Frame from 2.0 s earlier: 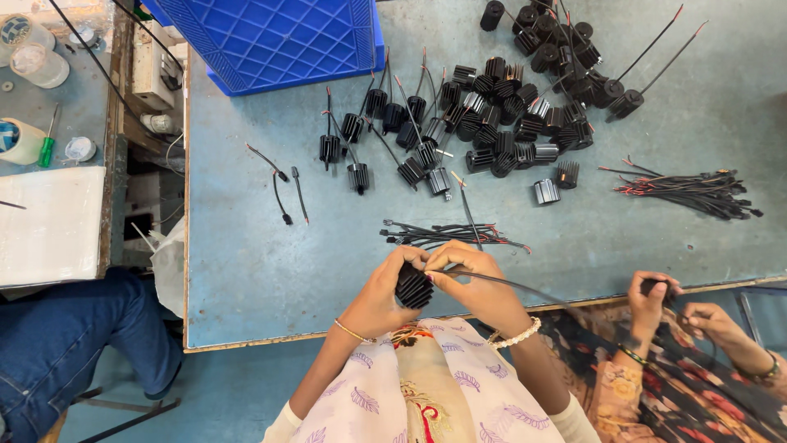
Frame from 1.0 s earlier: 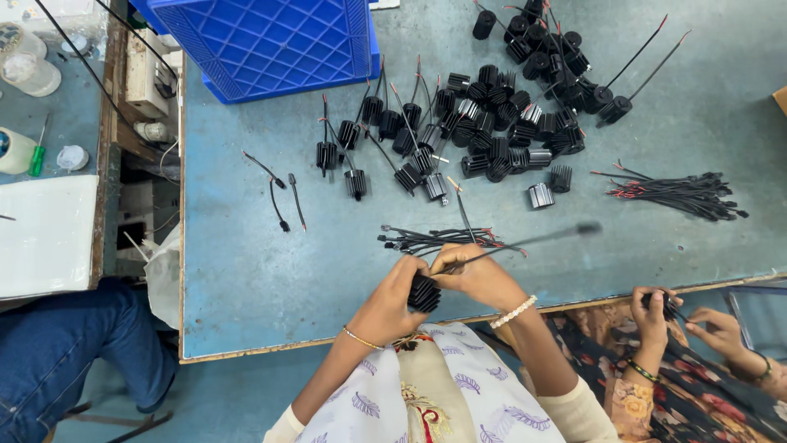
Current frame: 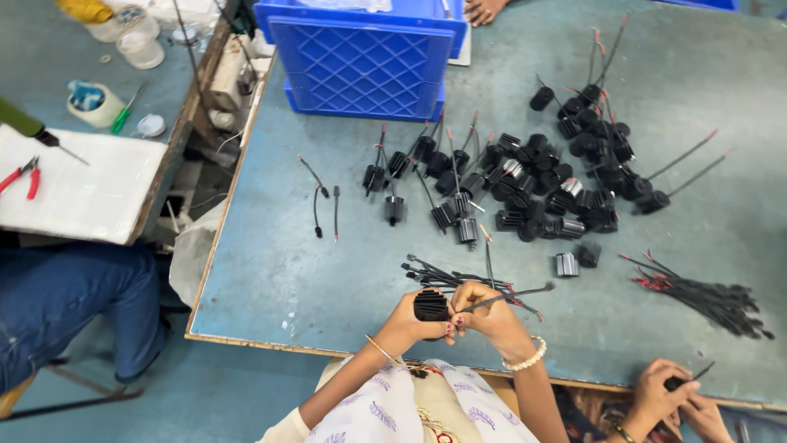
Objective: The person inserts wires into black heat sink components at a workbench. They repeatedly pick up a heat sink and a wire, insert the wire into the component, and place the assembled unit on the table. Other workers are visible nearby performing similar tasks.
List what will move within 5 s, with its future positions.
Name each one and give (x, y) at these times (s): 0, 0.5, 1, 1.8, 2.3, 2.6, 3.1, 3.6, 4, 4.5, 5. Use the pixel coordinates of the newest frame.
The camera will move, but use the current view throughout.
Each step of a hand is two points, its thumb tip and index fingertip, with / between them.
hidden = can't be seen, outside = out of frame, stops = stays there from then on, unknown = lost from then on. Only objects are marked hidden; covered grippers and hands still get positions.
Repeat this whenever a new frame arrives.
black finned heat sink: (430, 306) (421, 317) (420, 309) (418, 304) (423, 272) (428, 249) (408, 236) (419, 252) (444, 273) (425, 234) (439, 223)
black wire with connector: (502, 297) (530, 294) (516, 299) (442, 286) (426, 277) (428, 262) (425, 243) (446, 243) (458, 235) (417, 199) (429, 192)
black wire with connector: (489, 268) (489, 268) (489, 268) (489, 268) (489, 268) (489, 268) (489, 268) (489, 268) (489, 268) (496, 269) (550, 258)
left hand: (448, 325)/(448, 315) (424, 305)/(443, 318) (418, 278)/(439, 318) (418, 274)/(433, 315) (417, 252)/(436, 286) (424, 236)/(439, 272) (392, 231)/(415, 244) (401, 246)/(411, 251) (439, 297)/(439, 272) (432, 239)/(412, 237) (407, 239)/(399, 234)
right hand: (453, 317)/(461, 308) (451, 319)/(455, 318) (451, 310)/(453, 306) (453, 291)/(449, 288) (461, 251)/(451, 241) (451, 238)/(445, 233) (429, 256)/(415, 238) (438, 248)/(433, 241) (445, 249)/(440, 242) (486, 294)/(500, 277) (548, 264)/(552, 262)

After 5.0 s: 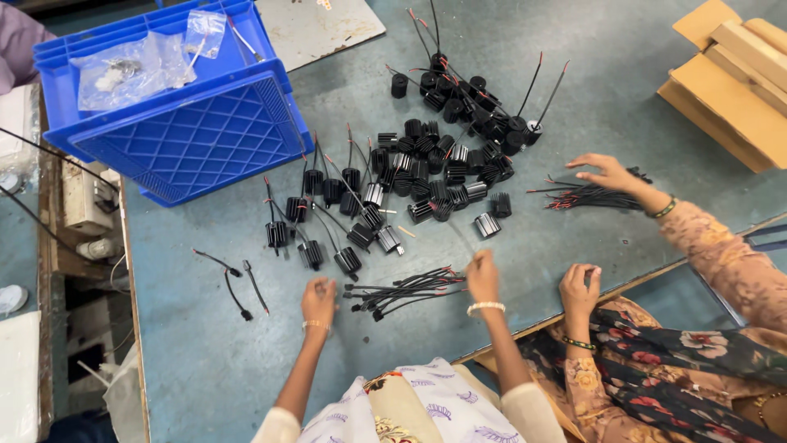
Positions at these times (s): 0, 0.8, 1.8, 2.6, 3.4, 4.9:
black finned heat sink: (487, 225) (402, 306) (321, 305) (355, 312) (359, 305) (379, 303)
black wire with connector: (467, 244) (386, 291) (390, 300) (425, 258) (480, 267) (471, 279)
left hand: (335, 279)/(326, 276) (360, 302)/(389, 315) (313, 310)/(315, 286) (350, 322)/(347, 295) (336, 290)/(361, 287) (391, 331)/(374, 283)
right hand: (469, 249)/(472, 246) (404, 323)/(399, 301) (391, 312)/(405, 323) (412, 271)/(396, 275) (410, 295)/(416, 283) (391, 317)/(392, 288)

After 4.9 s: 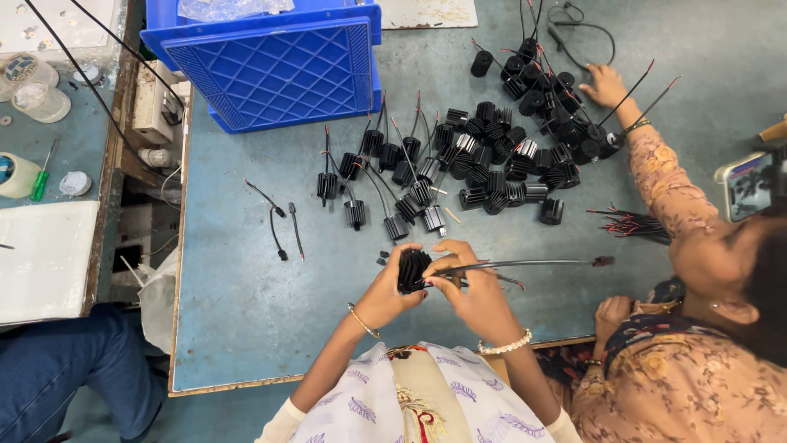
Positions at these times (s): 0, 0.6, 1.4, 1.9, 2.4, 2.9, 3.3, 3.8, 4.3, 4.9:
black wire with connector: (523, 262) (491, 309) (473, 327) (464, 333) (482, 328) (465, 323) (480, 308) (474, 301) (463, 279) (440, 272)
left hand: (425, 296)/(419, 248) (426, 296)/(419, 253) (426, 296)/(421, 255) (421, 293)/(415, 253) (425, 304)/(419, 260) (420, 292)/(409, 253) (422, 300)/(415, 258) (418, 300)/(413, 256) (421, 301)/(420, 260) (427, 300)/(425, 262)
right hand: (431, 282)/(438, 254) (421, 277)/(424, 250) (426, 279)/(425, 258) (421, 286)/(421, 278) (419, 302)/(419, 291) (415, 283)/(418, 274) (412, 291)/(420, 287) (413, 280)/(426, 278) (418, 286)/(425, 284) (419, 289)/(423, 282)

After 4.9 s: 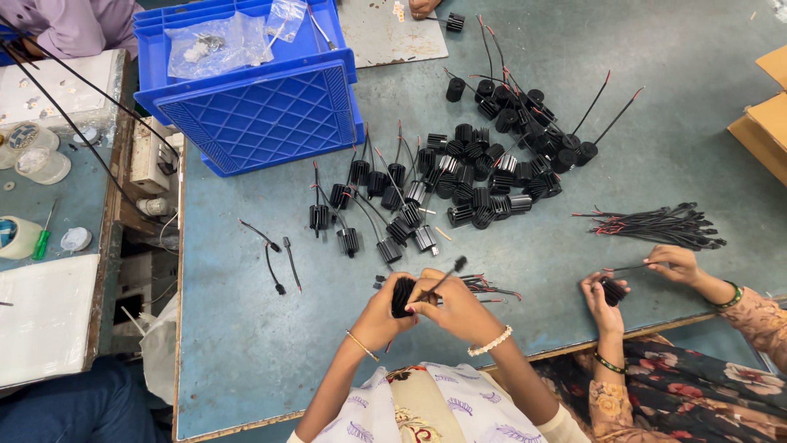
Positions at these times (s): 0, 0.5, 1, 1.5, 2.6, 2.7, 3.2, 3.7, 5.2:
black finned heat sink: (403, 297) (399, 292) (399, 295) (398, 297) (377, 262) (368, 264) stops
black wire with connector: (428, 290) (410, 282) (405, 298) (342, 338) (329, 248) (322, 251) stops
black finned heat sink: (460, 214) (460, 214) (460, 214) (460, 214) (460, 214) (465, 207) (391, 303) (356, 325) (366, 332)
black wire with connector: hidden hidden hidden hidden hidden hidden hidden (451, 290) (412, 267)
left hand: (420, 319)/(415, 282) (413, 317)/(407, 278) (406, 319)/(404, 286) (404, 316)/(402, 288) (369, 266)/(381, 246) (361, 280)/(373, 254) (406, 320)/(386, 279) (331, 315)/(360, 309) (346, 316)/(376, 309)
right hand: (411, 309)/(413, 302) (413, 298)/(411, 284) (417, 289)/(417, 279) (398, 304)/(411, 304) (462, 222)/(454, 199) (461, 221)/(453, 202) (412, 291)/(407, 292) (446, 292)/(442, 284) (392, 323)/(386, 316)

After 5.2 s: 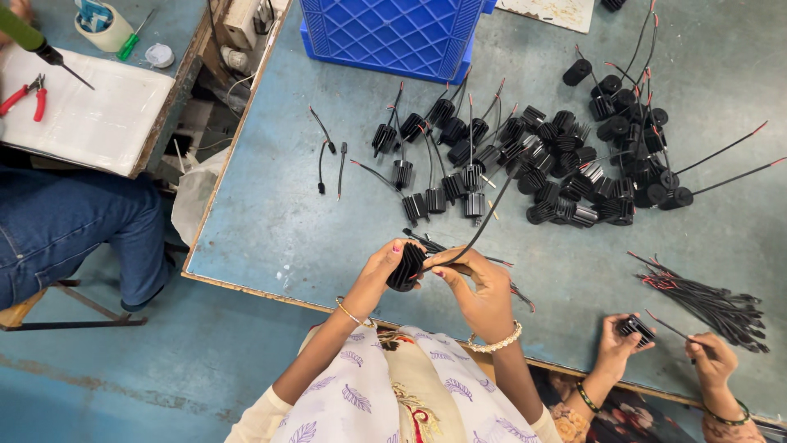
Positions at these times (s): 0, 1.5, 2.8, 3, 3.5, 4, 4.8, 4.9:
black finned heat sink: (406, 267) (388, 289) (375, 307) (374, 308) (394, 279) (411, 246) (362, 177) (367, 174)
black wire with connector: (483, 226) (448, 266) (419, 275) (406, 283) (393, 287) (407, 293) (354, 146) (363, 143)
left hand: (395, 244)/(421, 251) (401, 242)/(419, 261) (412, 252)/(414, 275) (410, 248)/(419, 271) (412, 240)/(425, 257) (406, 214)/(428, 235) (387, 201)/(369, 200) (393, 203)/(371, 202)
right hand: (439, 270)/(436, 261) (420, 285)/(419, 275) (451, 250)/(445, 250) (429, 266)/(427, 260) (432, 267)/(430, 256) (430, 264)/(414, 253) (449, 231)/(452, 224) (459, 247)/(463, 236)

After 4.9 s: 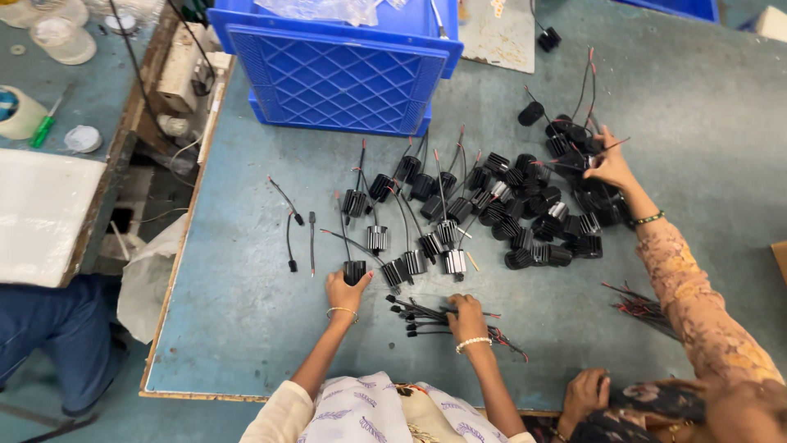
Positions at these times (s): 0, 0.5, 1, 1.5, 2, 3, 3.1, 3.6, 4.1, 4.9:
black finned heat sink: (354, 272) (373, 267) (385, 290) stops
black wire with connector: (342, 228) (355, 223) (362, 239) stops
black finned heat sink: (518, 258) (518, 258) (517, 247) (499, 258) (416, 290) (393, 325) (402, 320) (406, 314) (410, 310) (412, 304)
black wire with connector: hidden hidden hidden hidden hidden (477, 309) (480, 309) (495, 308) (511, 301) (528, 302)
left hand: (373, 272)/(350, 271) (379, 270)/(348, 253) (357, 275)/(336, 260) (347, 291)/(331, 274) (421, 335)/(407, 290) (421, 364)/(424, 338) (423, 360)/(428, 336) (429, 350)/(431, 329) (433, 348)/(434, 325) (436, 337)/(434, 311)
right hand: (447, 311)/(450, 300) (476, 324)/(471, 320) (512, 241)/(546, 241) (493, 257)/(514, 254) (435, 300)/(436, 295) (514, 280)/(496, 278) (535, 293)/(516, 289) (537, 299)/(522, 286) (462, 324)/(452, 317) (470, 317)/(469, 307)

